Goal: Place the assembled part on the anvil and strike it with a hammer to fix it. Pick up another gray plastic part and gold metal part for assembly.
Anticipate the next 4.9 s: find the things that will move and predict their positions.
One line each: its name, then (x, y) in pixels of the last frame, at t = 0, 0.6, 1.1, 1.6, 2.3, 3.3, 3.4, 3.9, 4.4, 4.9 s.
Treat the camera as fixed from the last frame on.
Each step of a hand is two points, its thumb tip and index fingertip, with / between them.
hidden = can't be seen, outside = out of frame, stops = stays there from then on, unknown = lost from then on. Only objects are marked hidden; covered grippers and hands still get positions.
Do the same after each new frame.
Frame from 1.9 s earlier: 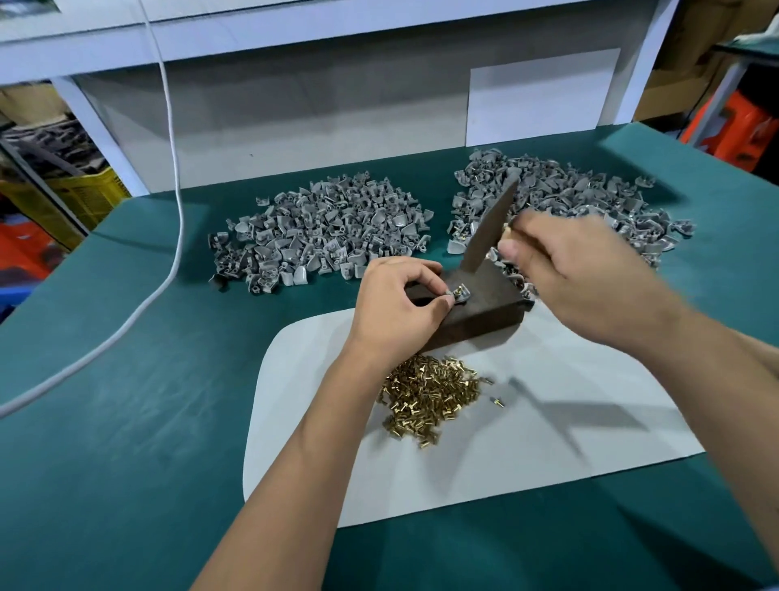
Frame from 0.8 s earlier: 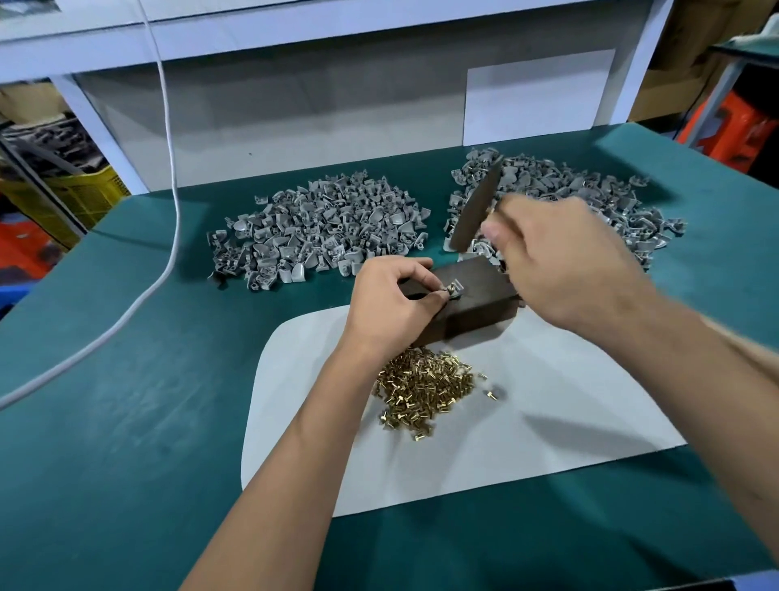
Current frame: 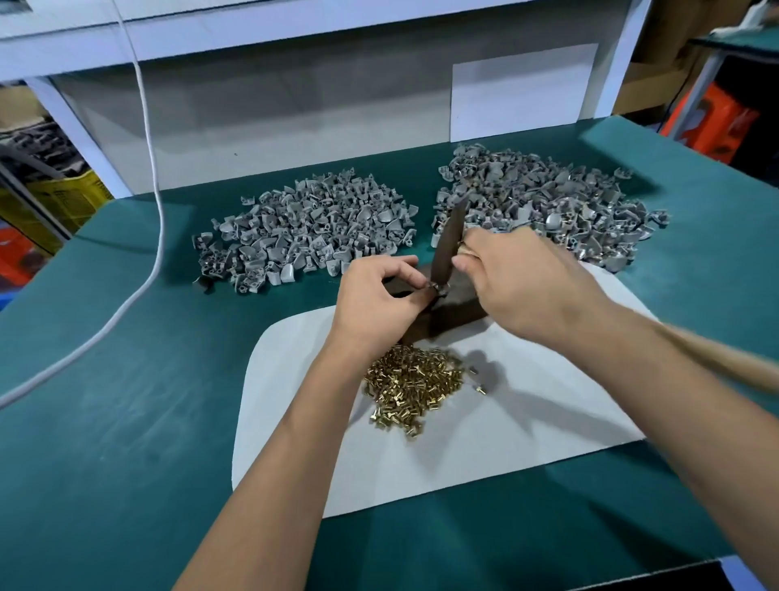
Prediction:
wooden-handled hammer: (449, 244) (449, 249) (463, 244) (528, 344) (569, 320) stops
small gray plastic part: (438, 289) (439, 289) (441, 286) (442, 284) (434, 266) hidden hidden hidden hidden hidden
small gray plastic part: hidden hidden hidden hidden hidden hidden hidden (349, 265) (371, 246) (418, 264)
small gold metal rivet: hidden hidden hidden hidden hidden hidden hidden hidden (377, 319) (425, 268)
left hand: (431, 292)/(432, 289) (433, 293)/(431, 292) (431, 294)/(432, 292) (431, 284)/(438, 288) (412, 266)/(414, 276) (353, 292)/(363, 269) (354, 291)/(365, 275) (346, 263)/(341, 263) (373, 254)/(362, 249) (412, 272)/(412, 251)
right hand: (458, 252)/(469, 258) (456, 255)/(471, 265) (471, 248)/(491, 263) (540, 349)/(538, 333) (435, 271)/(441, 266) (351, 414)/(365, 399) (349, 431)/(363, 407) (352, 396)/(365, 392) (385, 313)/(391, 308) (434, 276)/(427, 255)

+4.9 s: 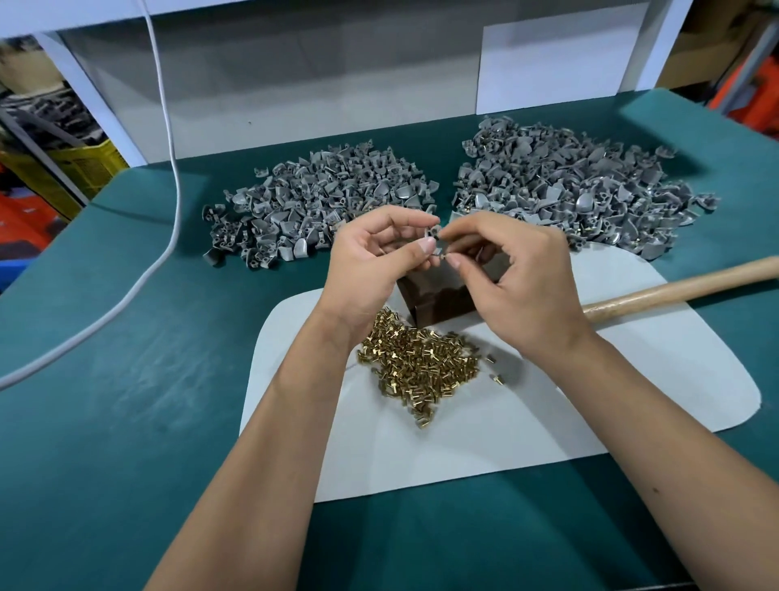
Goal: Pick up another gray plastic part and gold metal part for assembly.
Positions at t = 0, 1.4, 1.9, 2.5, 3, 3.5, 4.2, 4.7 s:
small gray plastic part: (436, 242) (451, 247) (452, 251) (451, 248) (453, 250) (454, 245) (453, 247) (465, 237)
small gold metal rivet: (443, 247) (458, 251) (457, 258) (457, 252) (459, 253) (462, 249) (457, 240) (470, 236)
left hand: (429, 250)/(430, 228) (447, 267)/(449, 240) (445, 268)/(449, 243) (444, 262)/(449, 235) (448, 271)/(449, 239) (452, 268)/(453, 238) (438, 246)/(446, 234) (459, 257)/(453, 237)
right hand: (453, 256)/(446, 233) (465, 253)/(468, 226) (466, 264)/(462, 237) (460, 256)/(482, 222) (466, 255)/(487, 229) (470, 249)/(480, 240) (470, 239)/(464, 233) (481, 230)/(476, 230)

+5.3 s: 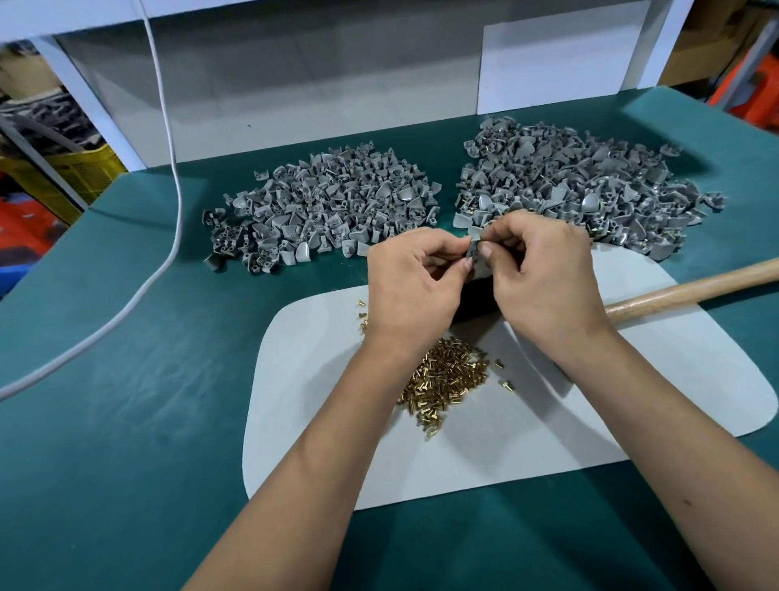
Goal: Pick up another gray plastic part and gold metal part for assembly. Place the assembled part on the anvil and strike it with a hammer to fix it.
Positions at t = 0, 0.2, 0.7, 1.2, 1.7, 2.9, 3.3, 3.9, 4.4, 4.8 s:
wooden-handled hammer: (618, 312) (618, 312) (618, 312) (554, 341) (548, 223) (486, 230) (502, 227) (529, 194) (495, 229) (492, 227)
small gray plastic part: (473, 249) (473, 250) (473, 251) (454, 249) (463, 272) (462, 273) (464, 271) (459, 266) (451, 244) (458, 271)
small gold metal rivet: (478, 243) (478, 244) (480, 247) (456, 249) (463, 270) hidden (464, 269) hidden hidden hidden
left hand: (463, 265)/(464, 252) (460, 267)/(463, 253) (474, 269)/(466, 253) (444, 247)/(447, 247) (452, 274)/(450, 268) (450, 278)/(451, 272) (450, 276)/(450, 272) (448, 268)/(454, 271) (436, 249)/(436, 252) (445, 261)/(454, 251)
right hand: (491, 242)/(480, 243) (490, 245)/(479, 248) (496, 236)/(477, 246) (576, 344)/(568, 318) (550, 233)/(570, 267) (494, 234)/(506, 248) (504, 224)/(520, 241) (526, 208)/(543, 231) (500, 241)/(518, 262) (496, 239)/(517, 259)

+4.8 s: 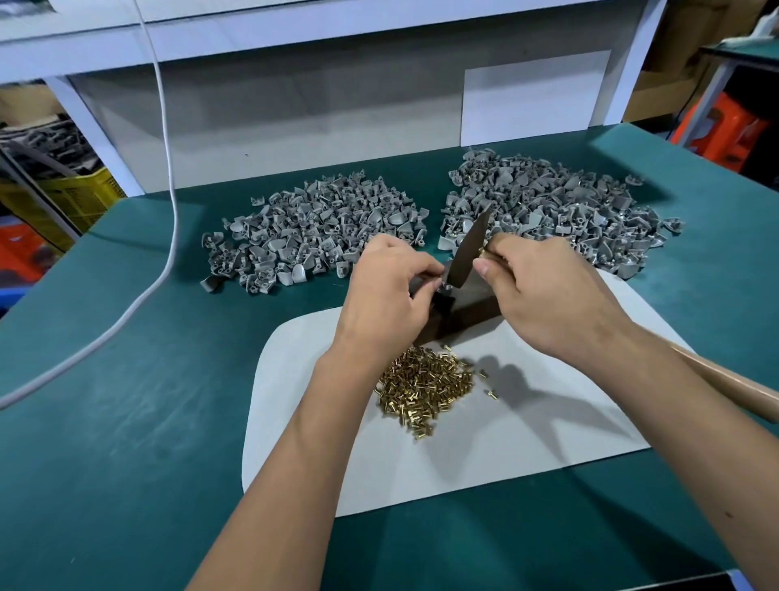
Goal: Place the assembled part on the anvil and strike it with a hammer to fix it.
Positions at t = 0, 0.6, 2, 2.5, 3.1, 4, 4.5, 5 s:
wooden-handled hammer: (470, 249) (481, 227) (462, 238) (464, 242) (463, 210) (455, 207) (533, 344) (530, 342)
left hand: (433, 279)/(441, 271) (440, 281)/(447, 272) (431, 282)/(436, 275) (429, 283)/(438, 275) (426, 294)/(424, 289) (425, 294)/(423, 288) (427, 289)/(434, 290) (435, 287)/(441, 287)
right hand: (478, 260)/(497, 277) (489, 240)/(498, 249) (471, 249)/(477, 253) (474, 250)/(492, 265) (469, 229)/(469, 232) (460, 221)/(467, 228) (554, 353)/(540, 337) (466, 301)/(453, 274)

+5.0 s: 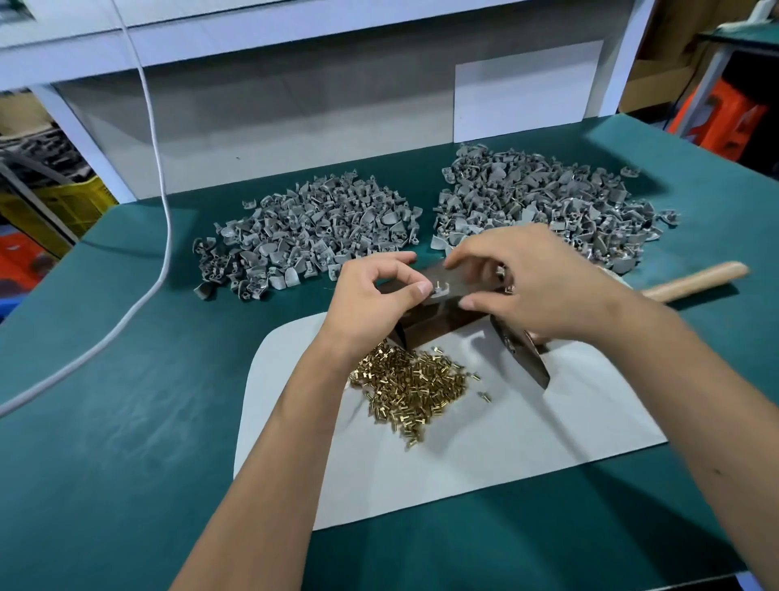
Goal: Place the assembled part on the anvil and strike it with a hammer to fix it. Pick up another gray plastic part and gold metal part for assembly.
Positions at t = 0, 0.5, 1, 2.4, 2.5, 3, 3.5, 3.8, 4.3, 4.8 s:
small gray plastic part: (439, 290) (508, 240) hidden hidden hidden hidden hidden hidden hidden hidden
small gray plastic part: hidden hidden hidden (351, 264) (356, 259) (412, 249) (430, 264) (432, 264) (433, 267) (443, 276)
small gold metal rivet: hidden hidden hidden hidden (387, 381) (440, 256) (438, 265) (439, 265) (439, 270) (446, 273)
left hand: (426, 288)/(431, 288) (394, 251)/(396, 259) (383, 257)/(385, 265) (341, 266)/(342, 247) (350, 258)/(339, 242) (411, 261)/(414, 235) (431, 284)/(431, 242) (436, 285)/(427, 257) (435, 291)/(428, 264) (442, 293)/(435, 274)
right hand: (456, 302)/(443, 275) (505, 238)/(508, 211) (494, 247)/(502, 229) (387, 395)/(390, 399) (388, 374)/(394, 377) (450, 257)/(441, 260) (446, 263)/(442, 265) (447, 263)/(443, 263) (452, 270)/(447, 271) (455, 260)/(452, 276)

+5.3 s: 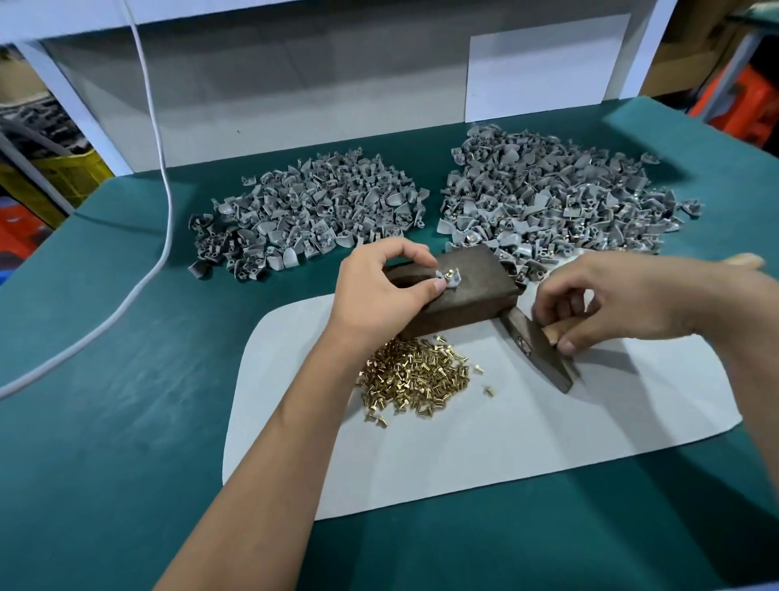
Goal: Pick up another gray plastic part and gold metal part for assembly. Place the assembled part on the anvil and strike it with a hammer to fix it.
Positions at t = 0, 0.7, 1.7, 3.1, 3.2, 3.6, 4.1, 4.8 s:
wooden-handled hammer: (538, 347) (498, 173) (457, 231) (471, 230) (481, 236) (527, 342) stops
small gray plastic part: (450, 279) (451, 274) (448, 277) (447, 272) (447, 274) (446, 273) (436, 268) hidden
left hand: (442, 283)/(433, 270) (440, 282)/(438, 282) (439, 284)/(433, 283) (439, 281)/(439, 277) (436, 276)/(439, 273) (433, 275)/(438, 278) (425, 258)/(435, 269) (361, 269)/(364, 258)
right hand: (556, 356)/(548, 334) (503, 194)/(508, 216) (469, 226)/(479, 233) (480, 235)/(493, 240) (486, 251)/(506, 256) (545, 342)/(539, 327) (436, 270)/(440, 262) (370, 347)/(380, 334)

